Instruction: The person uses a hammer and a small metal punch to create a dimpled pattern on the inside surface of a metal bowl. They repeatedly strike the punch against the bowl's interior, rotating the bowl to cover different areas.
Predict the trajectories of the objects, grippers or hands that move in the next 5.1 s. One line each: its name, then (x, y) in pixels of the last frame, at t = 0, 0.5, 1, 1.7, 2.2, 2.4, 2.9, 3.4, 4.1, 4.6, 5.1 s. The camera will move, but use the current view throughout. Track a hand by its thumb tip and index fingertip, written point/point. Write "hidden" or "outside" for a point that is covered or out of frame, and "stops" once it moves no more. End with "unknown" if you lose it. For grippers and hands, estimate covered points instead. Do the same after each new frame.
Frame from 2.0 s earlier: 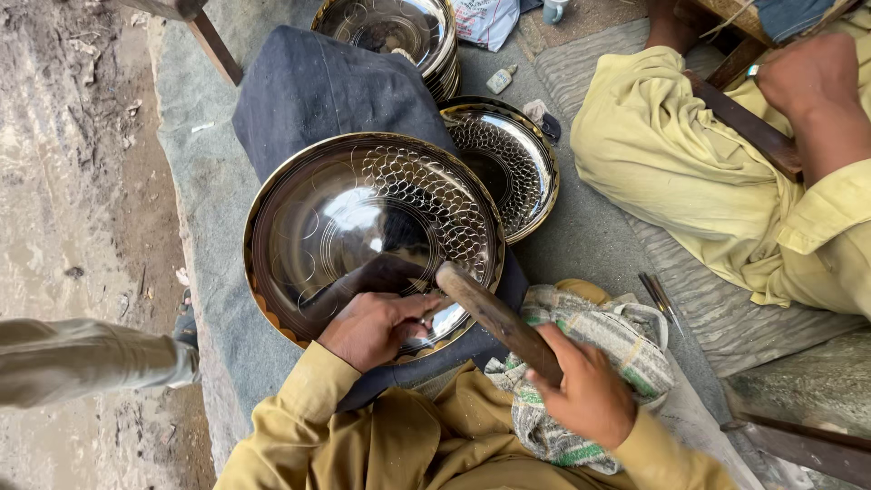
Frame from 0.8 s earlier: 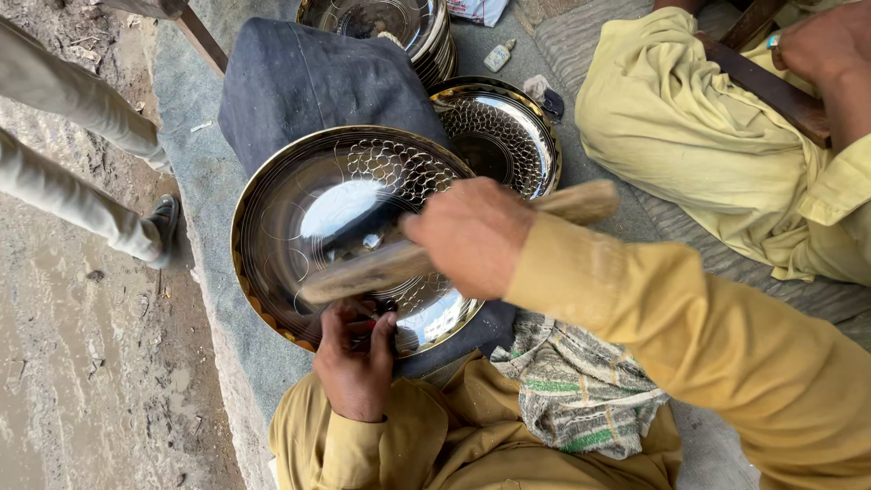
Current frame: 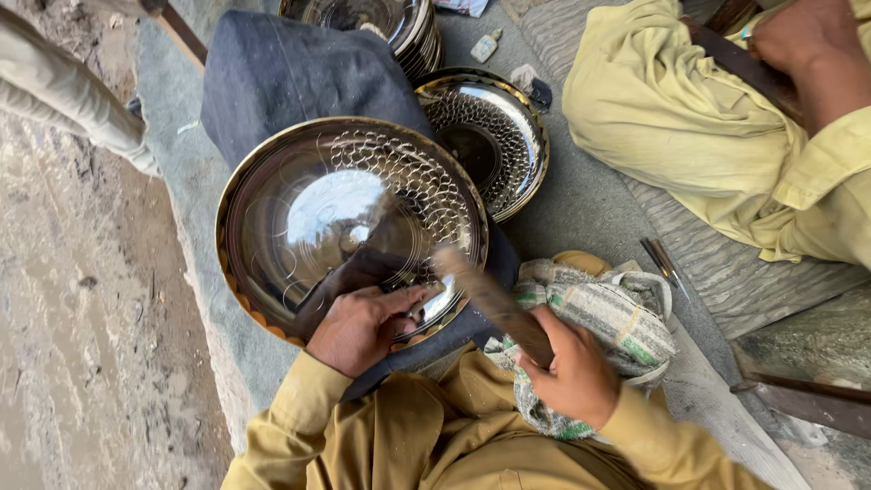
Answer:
wooden mallet stick: (499, 312) (471, 273) (409, 230) (467, 268) (444, 245) (393, 232) (390, 216) (466, 262) (520, 325) (466, 239) (412, 237)
small metal punch: (422, 295) (395, 288) (361, 291) (387, 286) (376, 285) (351, 297) (355, 298) (400, 287) (447, 324) (379, 291) (361, 305)
left hand: (410, 327)/(428, 285) (392, 313)/(390, 272) (381, 310)/(347, 283) (389, 308)/(382, 269) (391, 307)/(369, 274) (383, 313)/(343, 293) (391, 309)/(351, 294) (406, 312)/(393, 276) (428, 348)/(450, 311) (402, 314)/(371, 284) (393, 315)/(356, 301)
right hand: (519, 354)/(525, 322) (530, 303)/(506, 267) (452, 249)/(416, 216) (528, 295)/(501, 257) (497, 254)/(458, 214) (432, 243)/(409, 220) (436, 236)/(412, 211) (533, 287)/(496, 246) (526, 361)/(537, 318) (504, 277)/(501, 244) (453, 249)/(428, 227)

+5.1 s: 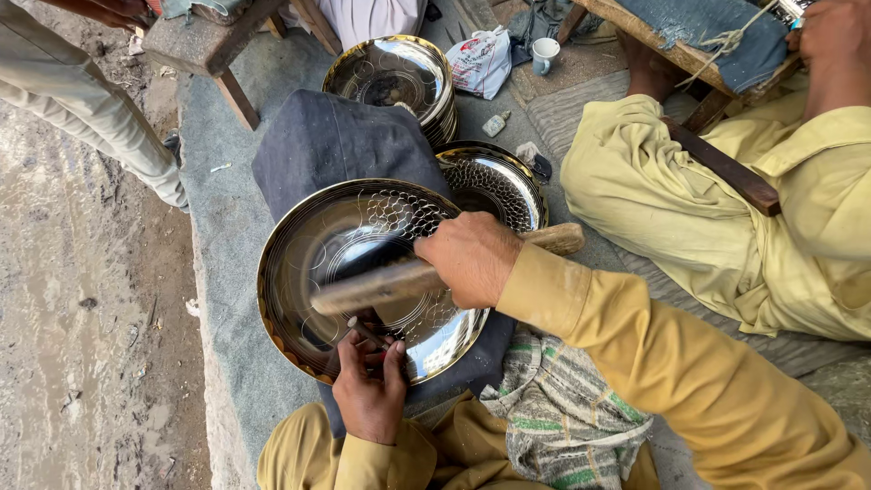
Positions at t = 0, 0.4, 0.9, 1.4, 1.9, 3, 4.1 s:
wooden mallet stick: (425, 274) (430, 263) (464, 272) (538, 362) (437, 265) (437, 254) (503, 286)
small metal punch: (367, 333) (372, 339) (405, 315) (451, 352) (380, 334) (381, 320) (401, 311)
left hand: (396, 346)/(363, 329) (401, 344)/(364, 334) (417, 345)/(404, 309) (430, 367)/(458, 345) (404, 350)/(378, 323) (410, 340)/(385, 320) (422, 335)/(400, 300)
right hand: (461, 288)/(440, 267) (436, 276)/(418, 256) (530, 310)/(508, 290) (519, 395)/(526, 374) (489, 294)/(476, 258) (471, 267)/(455, 248) (533, 333)/(536, 290)

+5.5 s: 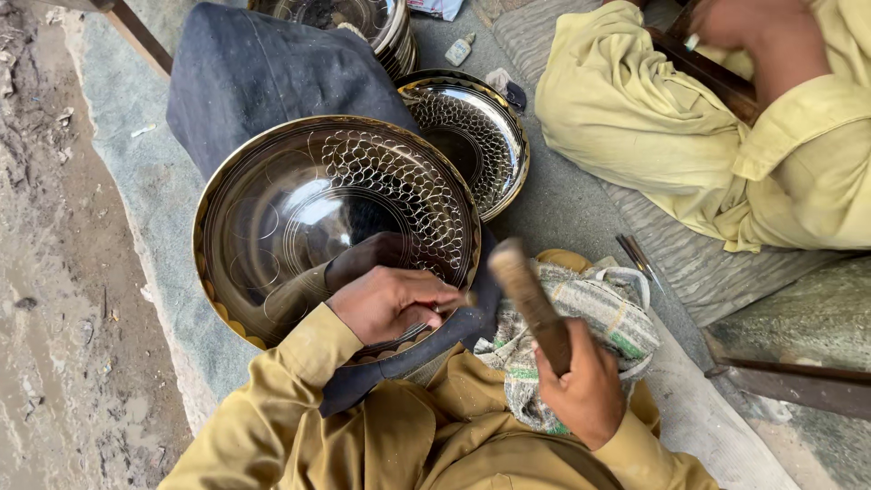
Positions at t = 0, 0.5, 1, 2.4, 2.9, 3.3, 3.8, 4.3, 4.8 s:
wooden mallet stick: (535, 310) (545, 330) (520, 257) (545, 291) (506, 301) (537, 278) (524, 279) (490, 220) (470, 188)
small metal punch: (453, 304) (457, 312) (379, 269) (454, 289) (440, 283) (452, 286) (432, 276) (375, 265) (384, 262)
left hand: (439, 323)/(459, 297) (432, 323)/(460, 300) (401, 292)/(380, 257) (432, 309)/(459, 282) (429, 302)/(445, 272) (433, 309)/(458, 277) (423, 300)/(432, 269) (397, 281)/(374, 257) (399, 278)/(380, 248)
right hand: (539, 349)/(554, 325) (527, 349)/(544, 327) (530, 310)/(542, 278) (548, 334)/(566, 309) (534, 331)/(548, 315) (546, 319)/(560, 297) (549, 329)/(559, 301) (542, 260)/(534, 209) (519, 207)/(500, 168)

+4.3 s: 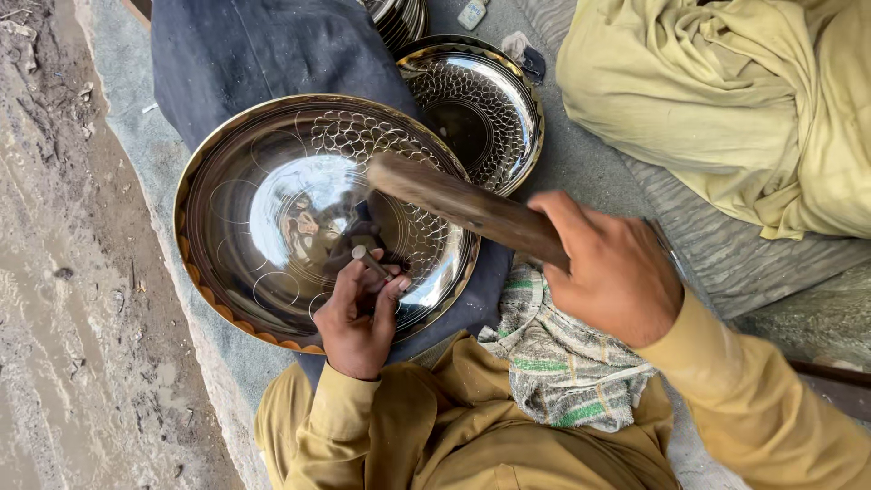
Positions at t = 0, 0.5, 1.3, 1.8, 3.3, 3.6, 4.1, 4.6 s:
wooden mallet stick: (490, 218) (462, 186) (529, 230) (530, 301) (481, 222) (417, 199) (462, 195) (482, 226)
small metal punch: (373, 264) (382, 261) (420, 255) (443, 279) (364, 274) (360, 273) (382, 264) (399, 266)
left hand: (395, 280)/(371, 256) (398, 276)/(377, 247) (422, 281)/(419, 252) (432, 303)/(448, 267) (389, 281)/(360, 262) (391, 275)/(361, 271) (397, 278)/(375, 245) (403, 280)/(397, 250)
right hand: (547, 260)/(537, 205) (518, 205)/(495, 164) (582, 289)/(580, 244) (553, 352)/(556, 312) (542, 265)/(529, 209) (496, 203)/(467, 173) (547, 215)/(520, 176) (575, 261)/(554, 233)

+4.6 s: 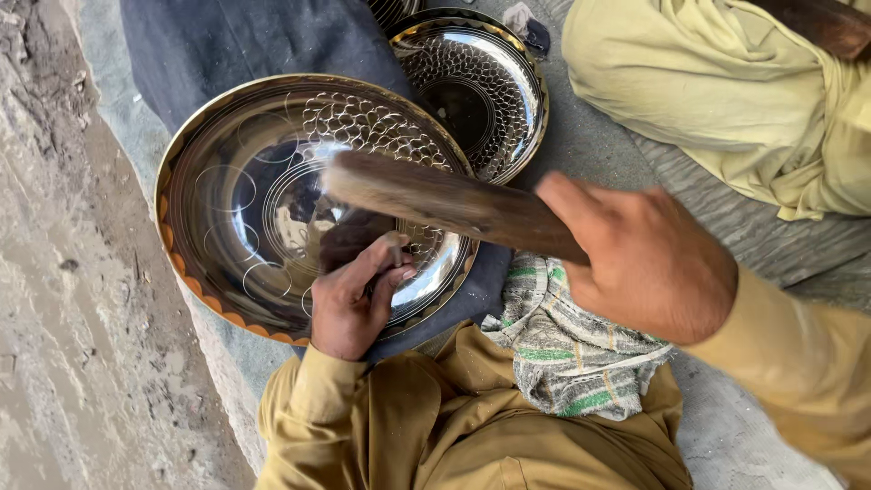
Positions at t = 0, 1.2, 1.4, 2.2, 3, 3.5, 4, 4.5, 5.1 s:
wooden mallet stick: (490, 214) (490, 246) (496, 218) (519, 196) (528, 261) (528, 220) (440, 171) (469, 216) (560, 198)
small metal punch: (401, 255) (396, 260) (393, 251) hidden (442, 252) (409, 244) (186, 329) (226, 331) (412, 237)
shiny gold-rimmed metal bowl, partly patterned: (318, 210) (318, 210) (318, 210) (318, 210) (318, 210) (318, 210) (311, 219) (344, 241) (335, 210)
left hand: (406, 269)/(399, 238) (397, 271)/(396, 249) (382, 268)/(378, 244) (388, 262)/(362, 254) (418, 280)/(447, 242) (402, 263)/(407, 233) (250, 313)/(193, 302) (276, 342)/(238, 322) (412, 266)/(409, 223)
right hand: (588, 252)/(566, 222) (568, 277)/(550, 228) (570, 266)/(549, 212) (478, 206)/(440, 164) (558, 309)/(567, 270) (565, 277)/(566, 237) (491, 223)/(489, 163) (497, 261)/(501, 217) (527, 270)/(561, 221)

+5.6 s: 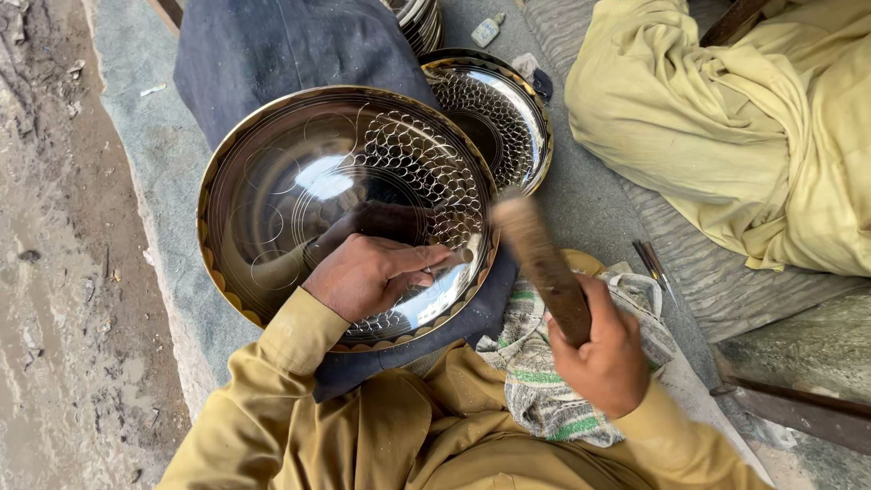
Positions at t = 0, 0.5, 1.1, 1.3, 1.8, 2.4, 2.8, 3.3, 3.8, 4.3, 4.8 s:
wooden mallet stick: (547, 272) (531, 266) (428, 206) (480, 214) (511, 279) (551, 283) (525, 267) (495, 248) (484, 214) (515, 284) (504, 302)
small metal punch: (450, 260) (457, 261) (375, 256) (408, 255) (433, 265) (441, 263) (436, 256) (398, 267) (398, 258) (446, 272) (468, 298)
left hand: (429, 282)/(450, 251) (428, 284)/(450, 252) (401, 268)/(385, 259) (412, 270)/(406, 245) (425, 282)/(437, 249) (437, 289)/(455, 253) (428, 283)/(436, 245) (403, 278)/(394, 257) (413, 279)/(400, 245) (435, 291)/(451, 259) (438, 301)/(475, 286)
right hand: (556, 323)/(561, 281) (547, 317)/(559, 285) (537, 249)/(516, 216) (553, 234)/(529, 194) (561, 318)/(557, 271) (527, 329)/(551, 308) (553, 312)/(561, 276) (540, 257)/(520, 227) (558, 256)/(540, 200) (554, 330)/(560, 292) (510, 341)/(532, 320)

